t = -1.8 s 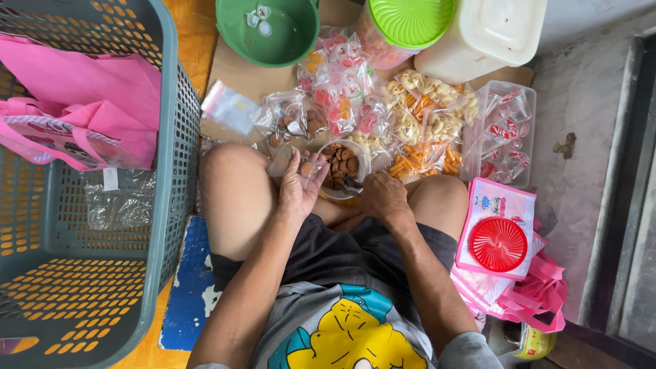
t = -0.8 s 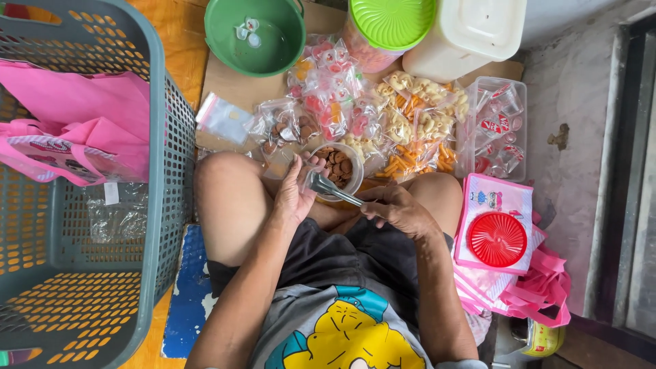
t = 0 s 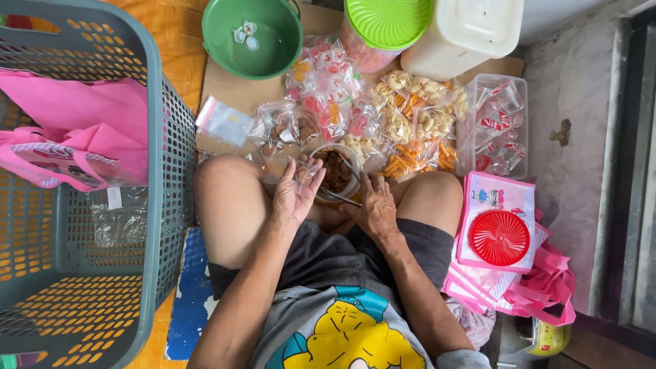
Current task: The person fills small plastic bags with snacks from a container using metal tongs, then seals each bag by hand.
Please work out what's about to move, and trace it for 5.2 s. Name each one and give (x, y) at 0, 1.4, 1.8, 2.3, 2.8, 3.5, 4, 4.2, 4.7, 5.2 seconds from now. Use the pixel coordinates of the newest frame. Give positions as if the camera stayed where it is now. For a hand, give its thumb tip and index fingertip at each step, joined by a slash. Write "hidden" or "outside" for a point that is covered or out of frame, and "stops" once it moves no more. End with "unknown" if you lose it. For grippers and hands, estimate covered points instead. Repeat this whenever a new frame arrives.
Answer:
metal tongs: (352, 192) (364, 180) stops
small clear zip bag: (297, 172) (337, 191) (336, 191) (334, 194) (339, 193) (302, 159) (317, 144) (344, 173) (339, 200) (341, 196)
left hand: (291, 157)/(303, 156) (348, 196)/(335, 180) (340, 190)/(328, 177) (339, 191)/(326, 179) (333, 190)/(319, 176) (288, 148)/(276, 144) (310, 133)/(302, 124) (336, 164)/(333, 154) (337, 199)/(330, 190) (329, 183)/(318, 181)
right hand: (342, 211)/(361, 172) (354, 188)/(363, 176) (351, 188)/(357, 181) (342, 193)/(351, 186) (350, 189)/(359, 187) (375, 182)/(383, 175) (366, 175)/(373, 167) (350, 178)/(360, 157) (340, 203)/(342, 206) (362, 196)/(361, 201)

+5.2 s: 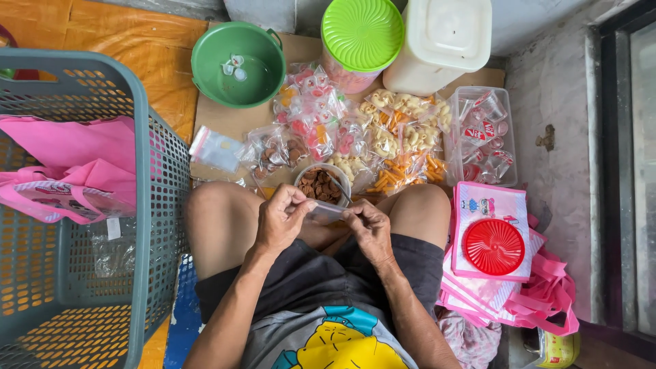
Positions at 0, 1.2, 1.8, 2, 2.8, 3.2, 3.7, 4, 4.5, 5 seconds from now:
small clear zip bag: (325, 213) (265, 149) stops
small clear zip bag: hidden hidden (209, 162) (231, 174) (318, 221) (320, 225) stops
left hand: (310, 202)/(300, 201) (245, 167)/(232, 165) (235, 148)/(213, 161) (253, 164)/(239, 169) (306, 214)/(283, 207) (328, 229)/(308, 220) (311, 222)/(301, 218) (321, 225)/(307, 217) (313, 223)/(306, 216) (311, 227)/(304, 220)
right hand: (344, 212)/(345, 217) (365, 193)/(362, 198) (361, 192)/(359, 197) (360, 196)/(358, 201) (335, 220)/(343, 215) (321, 228)/(326, 226) (318, 227)/(318, 228) stops

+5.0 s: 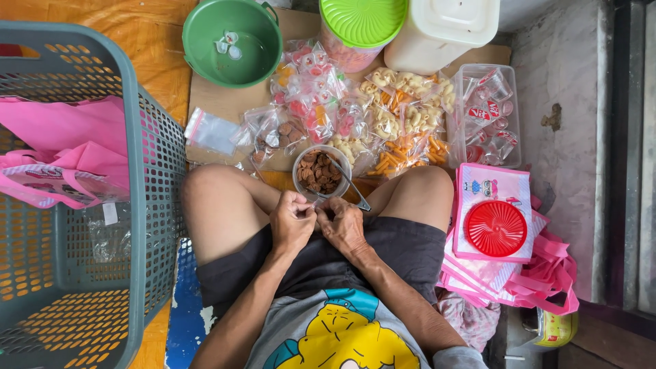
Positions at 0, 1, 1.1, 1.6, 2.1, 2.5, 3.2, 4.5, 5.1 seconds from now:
metal tongs: (351, 189) (351, 189) (351, 189) (351, 189) (351, 189) (351, 189) (337, 186) (346, 172) (340, 194)
small clear zip bag: (317, 208) (310, 195) (315, 188) (295, 198) (291, 195) (279, 192) (267, 178) stops
left hand: (312, 208)/(304, 202) (311, 201)/(309, 195) (314, 199)/(310, 189) (306, 185)/(308, 186) (292, 181)/(303, 180) (280, 173)/(293, 176) (247, 156)/(275, 163) stops
right hand: (318, 210)/(321, 211) (319, 207)/(314, 202) (320, 205)/(323, 195) (303, 212)/(315, 210) (307, 209)/(311, 210) (305, 208)/(308, 198) (343, 209)/(350, 190) (351, 181)/(349, 175) (355, 213)/(354, 198)

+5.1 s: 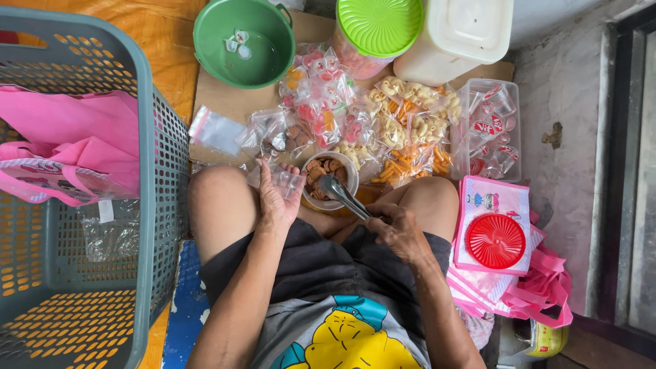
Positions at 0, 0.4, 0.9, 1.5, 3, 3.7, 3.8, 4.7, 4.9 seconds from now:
metal tongs: (351, 202) (323, 210) (348, 191) (339, 182) (343, 198) (330, 184) (327, 183) (335, 191) (329, 191)
left hand: (257, 158)/(281, 165) (270, 155)/(290, 162) (260, 157)/(284, 162) stops
right hand: (367, 222)/(365, 207) (342, 226)/(339, 213) (364, 206)/(358, 193) (352, 196)/(350, 190) (351, 214)/(355, 199) (341, 195)/(346, 192) (339, 191)/(344, 188) (342, 206)/(354, 202) (334, 203)/(352, 198)

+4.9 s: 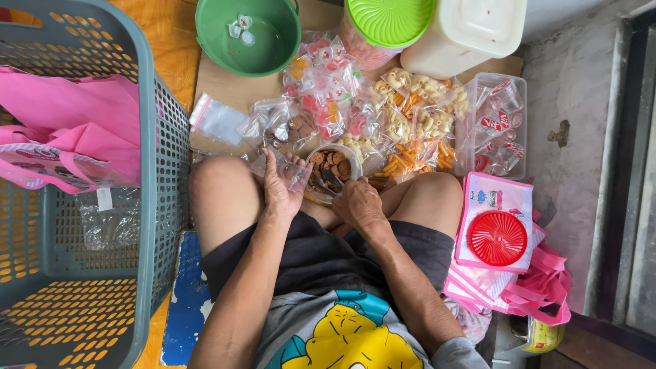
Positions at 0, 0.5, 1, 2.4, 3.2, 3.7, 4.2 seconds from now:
metal tongs: (332, 184) (330, 183) (348, 194) (329, 180) (344, 191) (330, 199) (359, 187)
right hand: (336, 197)/(354, 192) (337, 194)/(351, 190) (357, 205)/(357, 197) (338, 189)/(343, 195) (360, 203)/(357, 198) (354, 216)/(351, 207) (365, 206)/(371, 185)

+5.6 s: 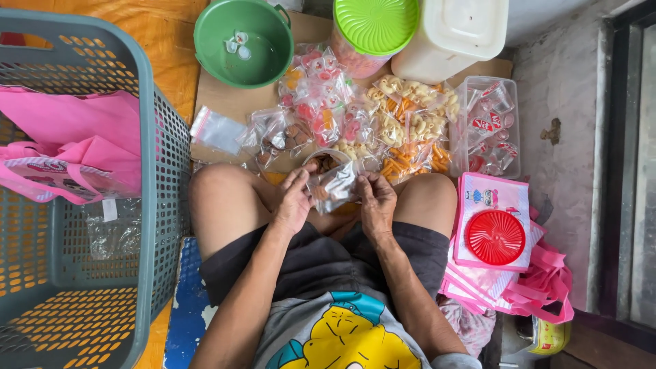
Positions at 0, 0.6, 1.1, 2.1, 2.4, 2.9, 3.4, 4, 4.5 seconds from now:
small clear zip bag: (333, 188) (330, 203) (331, 201) (331, 201) (333, 198) (333, 192) (286, 143) (283, 124) (283, 124)
left hand: (305, 171)/(311, 165) (329, 187)/(328, 183) (334, 193)/(326, 179) (334, 195)/(324, 184) (323, 188)/(313, 178) (315, 181)/(311, 177) (264, 132)/(265, 127) (268, 122)/(266, 121) (314, 145)/(317, 145)
right hand: (360, 176)/(356, 177) (345, 189)/(344, 189) (341, 193)/(339, 197) (337, 195)/(335, 199) (344, 191)/(341, 195) (356, 185)/(347, 189) (347, 195)/(360, 181) (342, 200)/(352, 184) (342, 163)/(353, 147)

